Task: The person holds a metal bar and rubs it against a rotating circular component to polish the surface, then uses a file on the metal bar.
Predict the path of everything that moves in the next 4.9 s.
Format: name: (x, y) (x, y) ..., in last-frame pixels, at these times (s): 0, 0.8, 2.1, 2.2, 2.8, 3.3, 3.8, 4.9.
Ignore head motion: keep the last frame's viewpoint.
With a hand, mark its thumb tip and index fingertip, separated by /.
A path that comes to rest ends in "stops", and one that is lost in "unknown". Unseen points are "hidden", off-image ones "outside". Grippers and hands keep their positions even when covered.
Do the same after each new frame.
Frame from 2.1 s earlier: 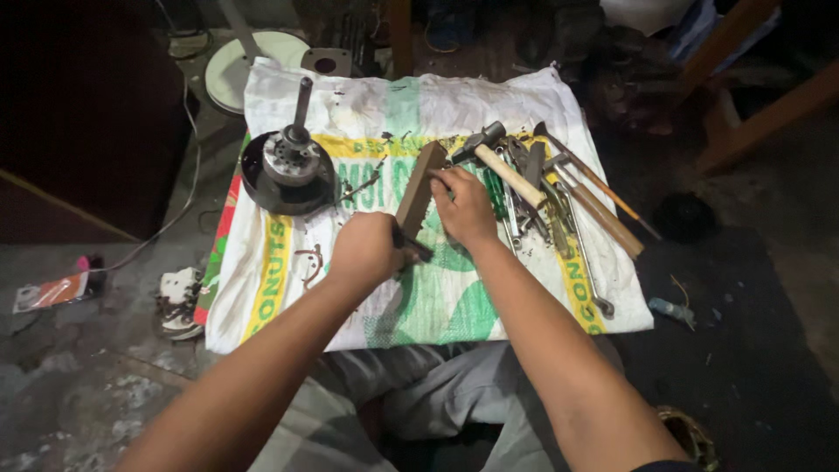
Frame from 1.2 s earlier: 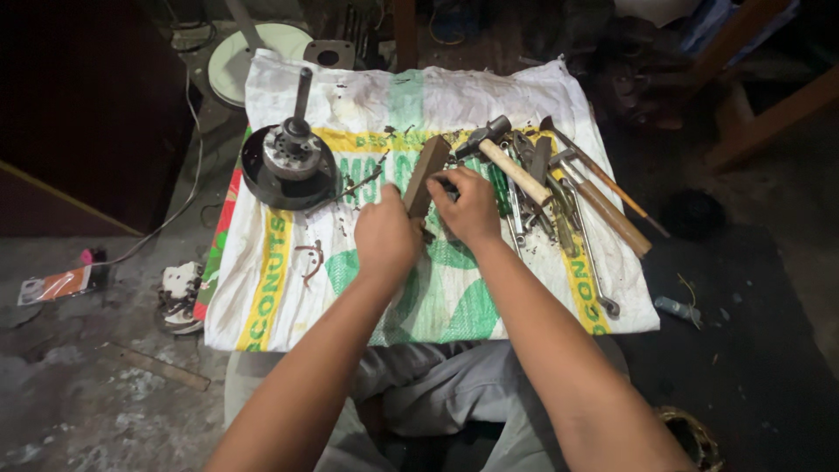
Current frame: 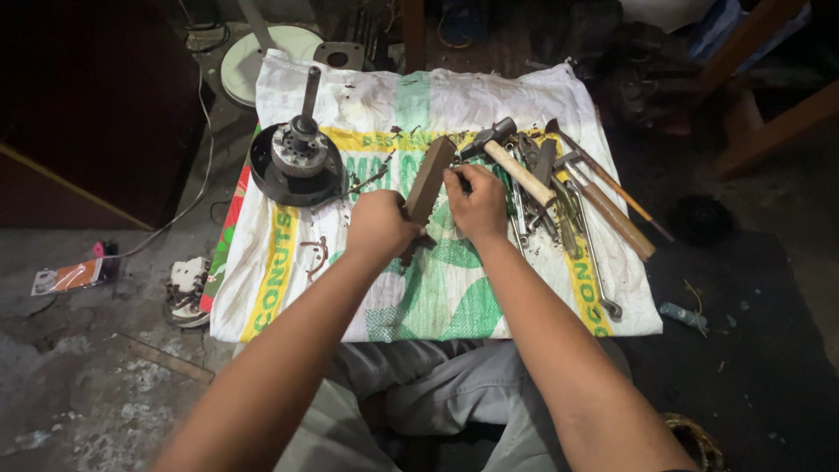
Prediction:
small dark flat metal bar: (423, 240) (428, 226) (422, 222) (419, 220) (402, 207) (388, 196) (421, 186) (434, 190)
left hand: (420, 233)/(400, 217) (423, 220)/(408, 204) (419, 218)/(410, 204) (429, 194)/(414, 194) (431, 167)/(425, 164) (392, 212)/(384, 179) (428, 190)/(418, 182) (443, 194)/(429, 190)
right hand: (447, 172)/(452, 174) (444, 173)/(450, 175) (444, 182)/(440, 173) (452, 184)/(439, 169) (457, 181)/(457, 156) (443, 188)/(441, 171) (436, 192)/(436, 180) (444, 204)/(437, 188)

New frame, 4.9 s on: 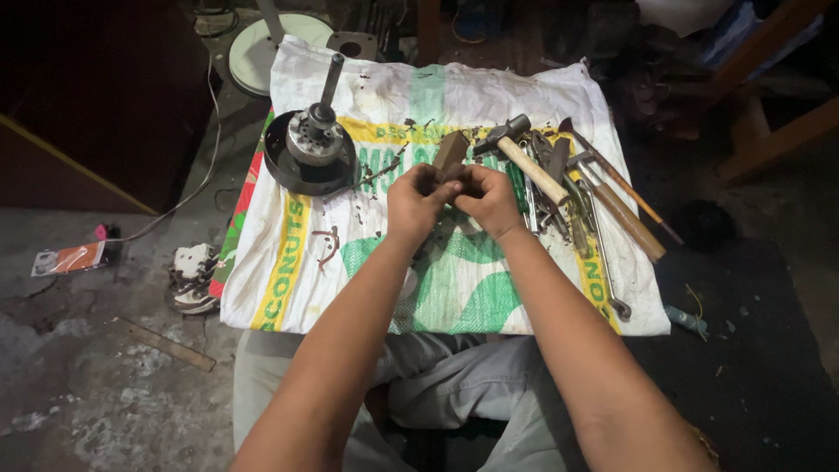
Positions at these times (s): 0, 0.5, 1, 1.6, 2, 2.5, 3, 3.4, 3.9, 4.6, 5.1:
small dark flat metal bar: (448, 184) (455, 189) (453, 196) (455, 183) (484, 169) (480, 162) (483, 159) (458, 172) (447, 184) (458, 157) (456, 164)
left hand: (457, 188)/(443, 183) (448, 189)/(443, 183) (445, 188)/(439, 185) (447, 190)/(440, 185) (442, 196)/(431, 178) (444, 218)/(433, 197) (436, 217)/(428, 188) (431, 203)/(423, 190) (436, 200)/(422, 183) (444, 200)/(422, 186) (436, 203)/(424, 188)
right hand: (457, 198)/(451, 182) (464, 189)/(461, 173) (458, 190)/(461, 182) (457, 191)/(458, 172) (475, 172)/(483, 168) (475, 170)/(484, 161) (481, 170)/(484, 150) (450, 182)/(453, 158) (442, 195)/(440, 169) (453, 189)/(469, 155) (452, 201)/(465, 160)

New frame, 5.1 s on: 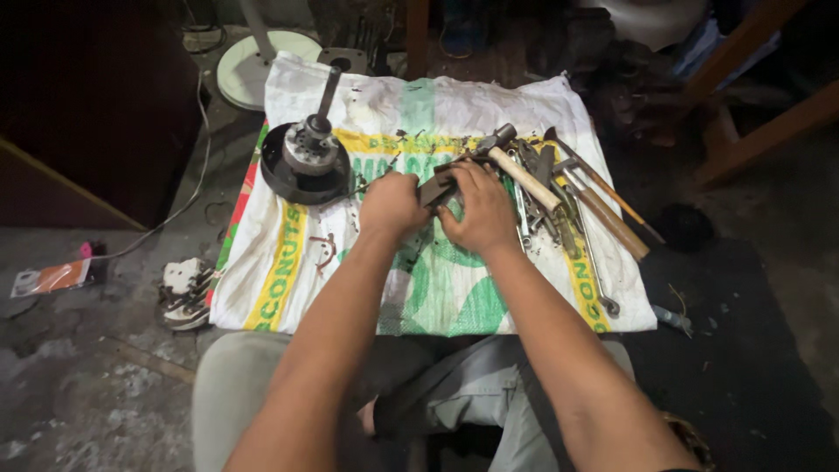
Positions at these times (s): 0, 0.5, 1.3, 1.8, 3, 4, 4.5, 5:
small dark flat metal bar: (444, 172) (446, 166) (438, 171) (462, 159) (430, 173) (455, 156) (462, 150) (444, 161)
right hand: (441, 208)/(452, 168) (439, 203)/(455, 163) (442, 203)/(442, 167) (451, 198)/(465, 162) (463, 219)/(440, 176) (482, 199)/(463, 159) (481, 185)/(465, 146) (463, 194)/(457, 164)

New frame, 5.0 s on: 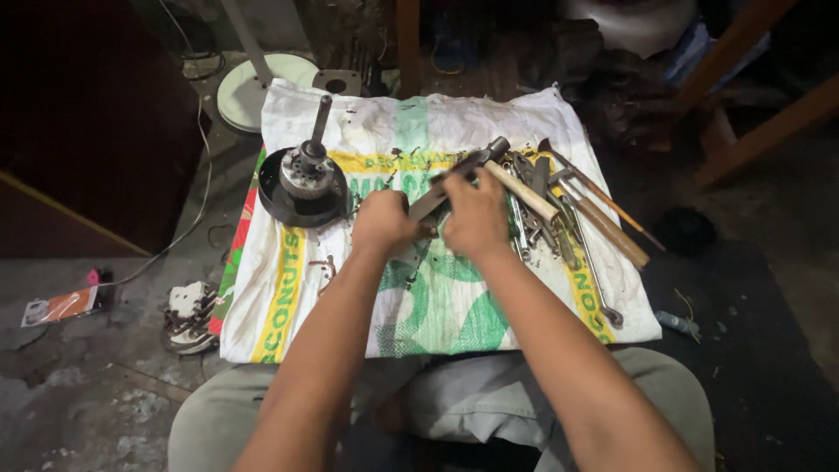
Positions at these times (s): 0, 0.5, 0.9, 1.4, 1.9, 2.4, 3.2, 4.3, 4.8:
small dark flat metal bar: (439, 181) (427, 211) (427, 208) (442, 174) (426, 211) (459, 173) (457, 167) stops
right hand: (459, 212)/(452, 183) (439, 219)/(427, 197) (442, 219)/(435, 192) (449, 209)/(450, 175) (444, 218)/(431, 191) (453, 212)/(461, 179) (450, 210)/(461, 170) stops

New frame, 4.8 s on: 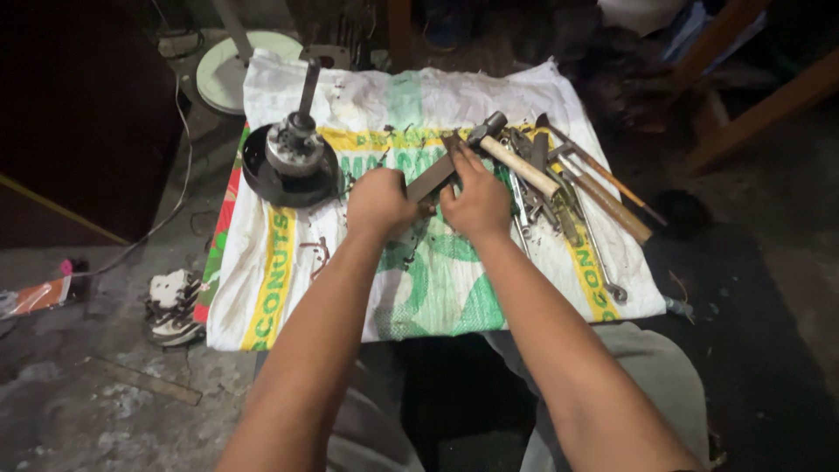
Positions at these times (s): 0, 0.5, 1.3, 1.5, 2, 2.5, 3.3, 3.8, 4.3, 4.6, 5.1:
small dark flat metal bar: (451, 144) (449, 149) (442, 154) (462, 147) (457, 147) (451, 154) (456, 164) (453, 164) (443, 168) (450, 167) (442, 179)
left hand: (430, 214)/(401, 201) (430, 212)/(401, 199) (428, 209)/(401, 198) (428, 209)/(403, 199) (424, 213)/(400, 200) (420, 212)/(399, 198) (416, 212)/(401, 202) (396, 225)/(394, 210) (407, 219)/(396, 205) (408, 222)/(396, 206) (413, 225)/(399, 202)
right hand: (447, 186)/(456, 147) (445, 188)/(452, 148) (444, 192)/(447, 157) (452, 184)/(464, 151) (450, 181)/(460, 151) (444, 191)/(455, 155) (452, 186)/(458, 154) (450, 191)/(455, 154) (446, 193)/(444, 164) (446, 189)/(453, 155) (444, 196)/(440, 165)

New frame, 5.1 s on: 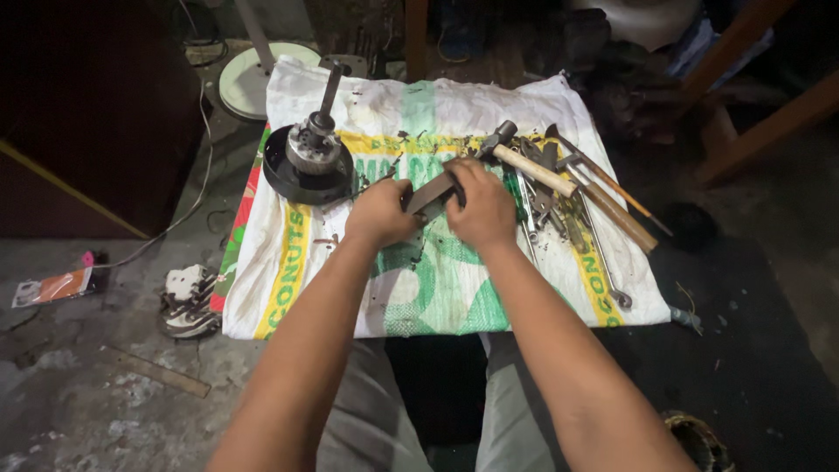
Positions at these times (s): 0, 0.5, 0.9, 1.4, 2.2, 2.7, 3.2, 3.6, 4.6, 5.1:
small dark flat metal bar: (454, 180) (463, 174) (463, 173) (442, 178) (447, 177) (437, 183) (425, 187) (450, 171) (462, 167) (461, 166)
right hand: (455, 197)/(452, 167) (460, 191)/(468, 159) (460, 188)/(465, 164) (451, 199)/(439, 175) (455, 194)/(453, 170) (437, 183)/(437, 185) (425, 187)/(423, 182) (447, 168)/(452, 155) (459, 167)/(461, 164) (456, 169)/(460, 164)

